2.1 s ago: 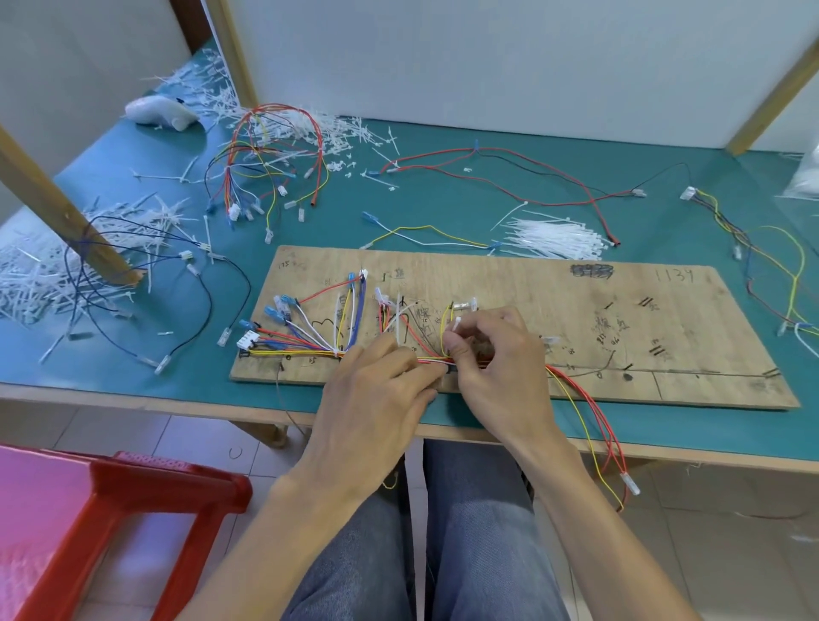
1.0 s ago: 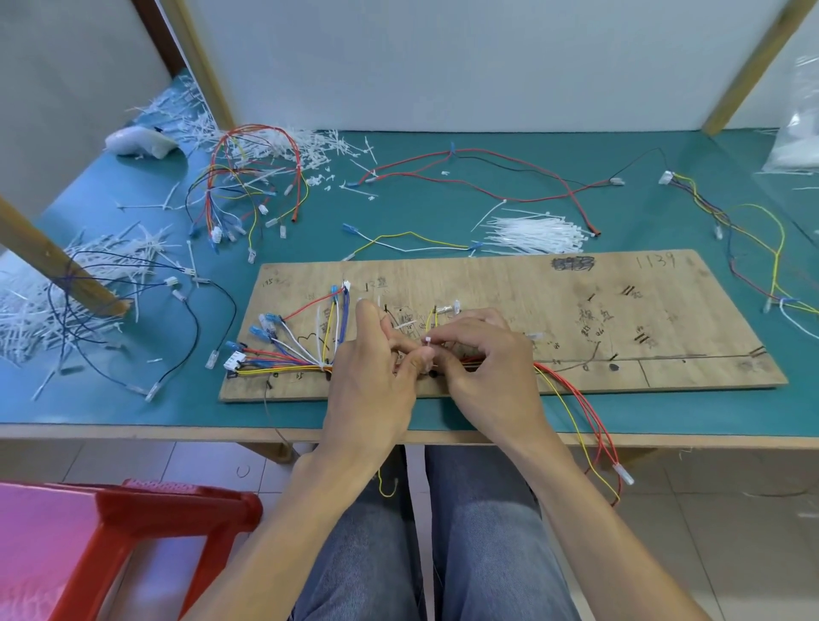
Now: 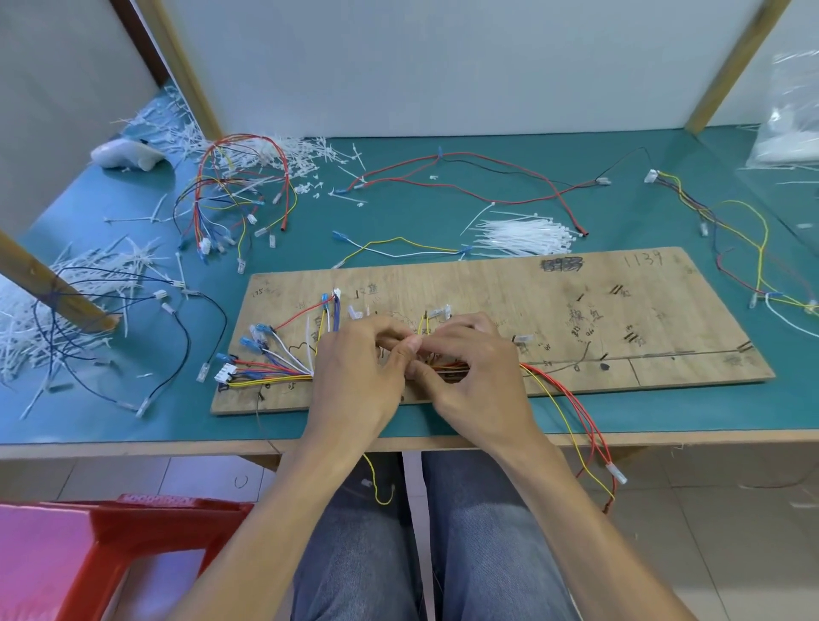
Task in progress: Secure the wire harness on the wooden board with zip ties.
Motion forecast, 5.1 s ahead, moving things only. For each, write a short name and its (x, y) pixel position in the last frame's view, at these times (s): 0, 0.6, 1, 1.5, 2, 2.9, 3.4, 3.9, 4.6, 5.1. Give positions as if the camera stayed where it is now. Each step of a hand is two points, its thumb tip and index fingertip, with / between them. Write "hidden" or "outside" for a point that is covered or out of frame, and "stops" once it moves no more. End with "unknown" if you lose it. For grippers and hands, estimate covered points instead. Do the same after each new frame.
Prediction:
white zip tie: hidden hidden hidden hidden hidden hidden hidden (528, 220) (484, 323) (496, 325)
left hand: (414, 339)/(417, 341) (418, 331)/(411, 341) (412, 317)/(413, 330) (401, 310)/(412, 327) (418, 334)/(421, 339) (461, 354)/(461, 354) (466, 396)/(456, 408) (460, 422)/(454, 415) (463, 325)/(451, 315) (475, 345)/(483, 355)
right hand: (412, 359)/(410, 349) (410, 355)/(404, 355) (414, 348)/(409, 363) (420, 364)/(421, 364) (425, 363)/(422, 364) (504, 280)/(490, 271) (524, 246)/(523, 248) (541, 226)/(539, 226) (512, 298)/(489, 295) (522, 296)/(511, 281)

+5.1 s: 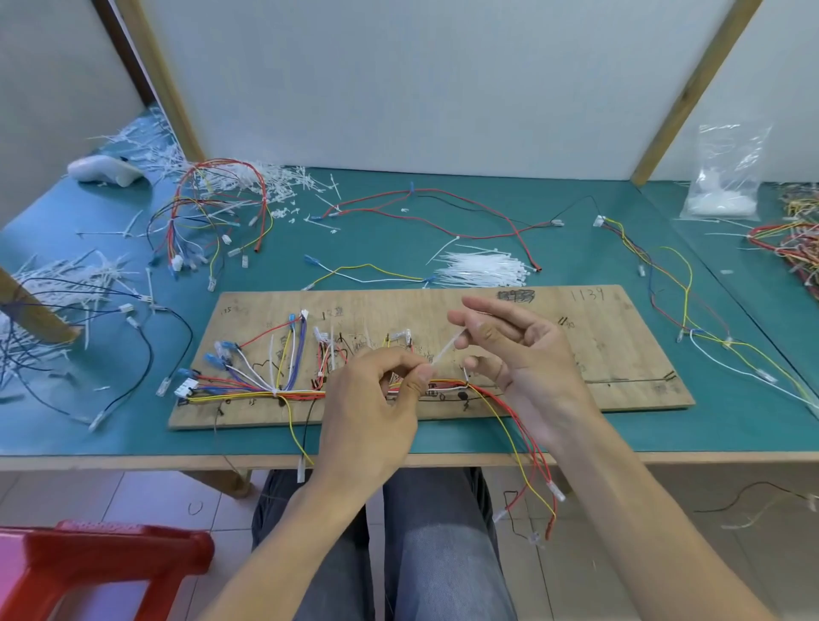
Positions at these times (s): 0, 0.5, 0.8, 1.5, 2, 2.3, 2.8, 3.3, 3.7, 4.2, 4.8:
white zip tie: (447, 348) (459, 355) (461, 358) (464, 334) (458, 356) (457, 357) (459, 365) stops
left hand: (427, 367)/(434, 376) (436, 381)/(445, 401) (439, 378)/(456, 394) (435, 420)/(445, 419) (438, 414)/(450, 399) (448, 408)/(456, 403) (456, 400)/(454, 397) (461, 364)/(438, 357) (453, 365)/(429, 362) (456, 357)/(431, 362) (457, 357)/(435, 358)
right hand: (469, 323)/(461, 309) (477, 343)/(456, 332) (476, 328)/(470, 330) (462, 325)/(462, 337) (452, 360)/(454, 367) (453, 365)/(447, 363) (458, 350)/(458, 355) (458, 370)/(453, 370) (459, 369)/(457, 366) (464, 372)/(456, 370) (453, 379)/(453, 369)

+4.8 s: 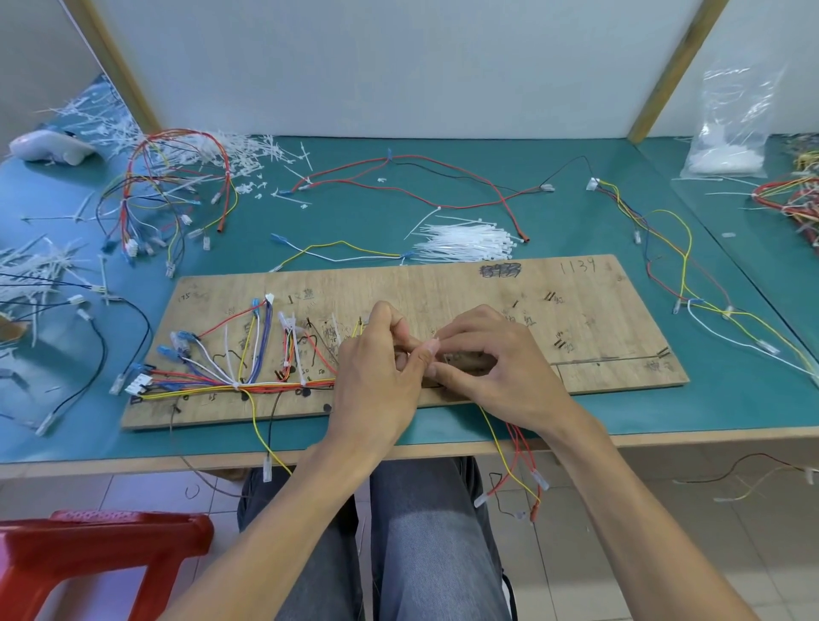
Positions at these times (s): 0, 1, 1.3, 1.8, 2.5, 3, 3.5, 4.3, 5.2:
white zip tie: (434, 350) (433, 348) (436, 341) (444, 348) (435, 342) (440, 339) stops
yellow and black harness wires: (261, 439) (261, 439) (261, 439) (261, 439) (261, 439) (261, 439) (291, 489) (360, 416) (397, 377)
left hand: (432, 341)/(407, 344) (431, 340)/(435, 340) (427, 317)/(439, 322) (438, 306)/(443, 313) (427, 308)/(432, 315) (211, 415)/(198, 439) (206, 473)/(186, 493) (306, 419)/(313, 436) (360, 391)/(360, 400)
right hand: (428, 365)/(430, 354) (434, 357)/(430, 350) (437, 365)/(432, 361) (438, 367)/(434, 372) (438, 371)/(433, 360) (389, 382)/(404, 368) (282, 511)/(279, 522) (385, 432)/(382, 450) (444, 371)/(435, 374)

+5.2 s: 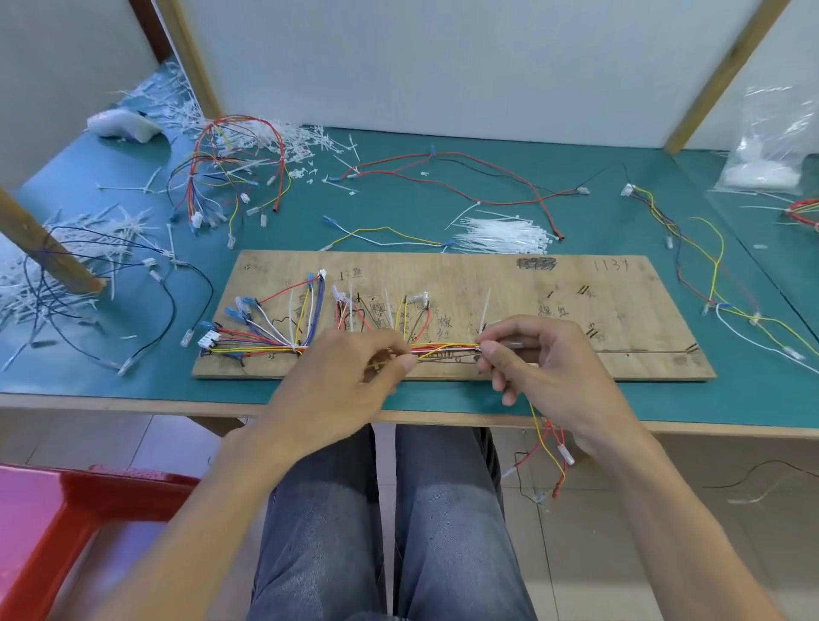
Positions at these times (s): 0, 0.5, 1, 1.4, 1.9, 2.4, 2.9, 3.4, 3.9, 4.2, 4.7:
yellow and black harness wires: (442, 348) (435, 362) (439, 365) (440, 368) (431, 365) (434, 354) (432, 363) (428, 364) stops
left hand: (413, 355)/(410, 364) (401, 362)/(394, 373) (403, 365)/(398, 376) (406, 365)/(404, 371) (386, 347)/(383, 355) (387, 350)/(390, 356) (390, 359)/(388, 360) (377, 352)/(375, 362) (396, 349)/(380, 358) (385, 353)/(375, 364) (369, 360)/(366, 368)
right hand: (486, 346)/(478, 348) (487, 355)/(483, 350) (499, 367)/(487, 362) (503, 372)/(492, 370) (497, 358)/(494, 364) (520, 358)/(511, 357) (509, 367)/(503, 370) (498, 363)/(490, 363) (510, 365)/(490, 362) (491, 367)/(482, 358) (499, 371)/(484, 362)

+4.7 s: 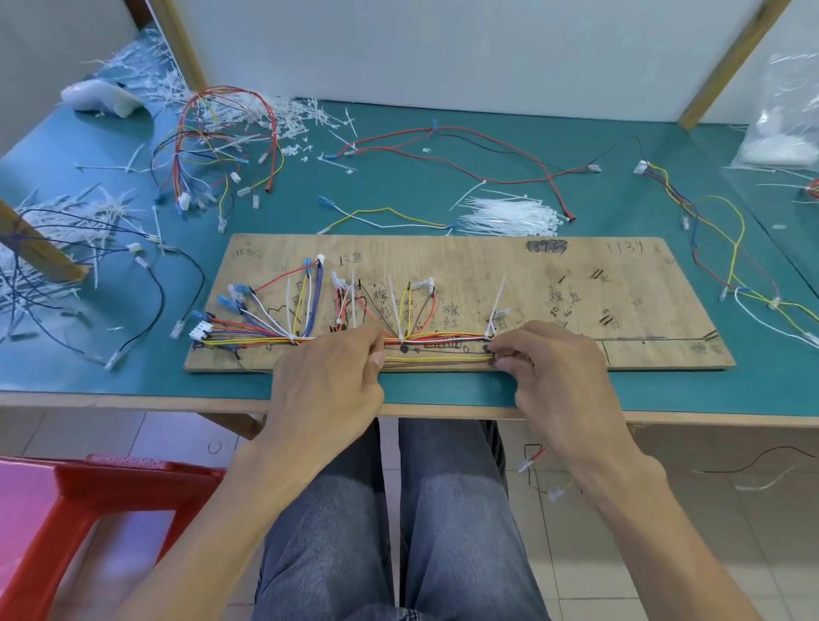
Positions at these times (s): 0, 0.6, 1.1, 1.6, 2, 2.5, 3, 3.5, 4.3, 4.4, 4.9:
white zip tie: hidden hidden hidden hidden hidden hidden (512, 195) (415, 316) (370, 373) (373, 361) (374, 348)
yellow and black harness wires: (433, 360) (422, 361) (422, 363) (421, 360) (420, 360) (419, 360) (419, 360) (413, 362) (348, 359) (345, 356) (391, 363)
left hand: (373, 351)/(370, 360) (364, 356)/(355, 361) (367, 356)/(352, 368) (368, 359)/(355, 367) (368, 359)/(357, 367) (368, 356)/(355, 363) (366, 354)/(355, 362) (362, 359)/(354, 369) (376, 348)/(377, 354) stops
right hand: (510, 362)/(493, 353) (507, 358)/(493, 354) (503, 362)/(493, 358) (539, 237)/(540, 243) (528, 224)/(535, 231) (543, 228)/(536, 234) (536, 188)/(520, 187) (482, 299)/(432, 298) (396, 332)/(366, 303) (401, 357)/(381, 346) (383, 382)/(368, 392)

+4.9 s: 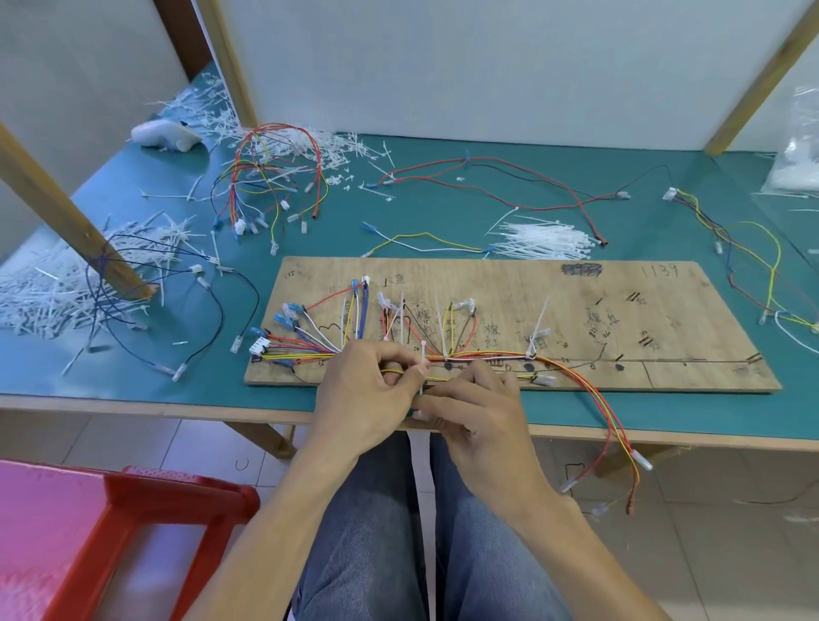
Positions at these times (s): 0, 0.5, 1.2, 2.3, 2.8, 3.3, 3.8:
yellow and black harness wires: (438, 379) (393, 381) (390, 381) (396, 387) (396, 383) (404, 374) (417, 384)
left hand: (424, 366)/(425, 373) (420, 373)/(426, 368) (422, 370)/(427, 366) (423, 374)/(433, 364) (423, 378)/(434, 374) (429, 363)/(432, 366) (412, 309)/(413, 320)
right hand: (432, 398)/(417, 406) (438, 368)/(427, 387) (428, 381)/(428, 408) (433, 372)/(427, 389) (428, 369)/(427, 372) (428, 371)/(429, 375) (425, 383)/(430, 387)

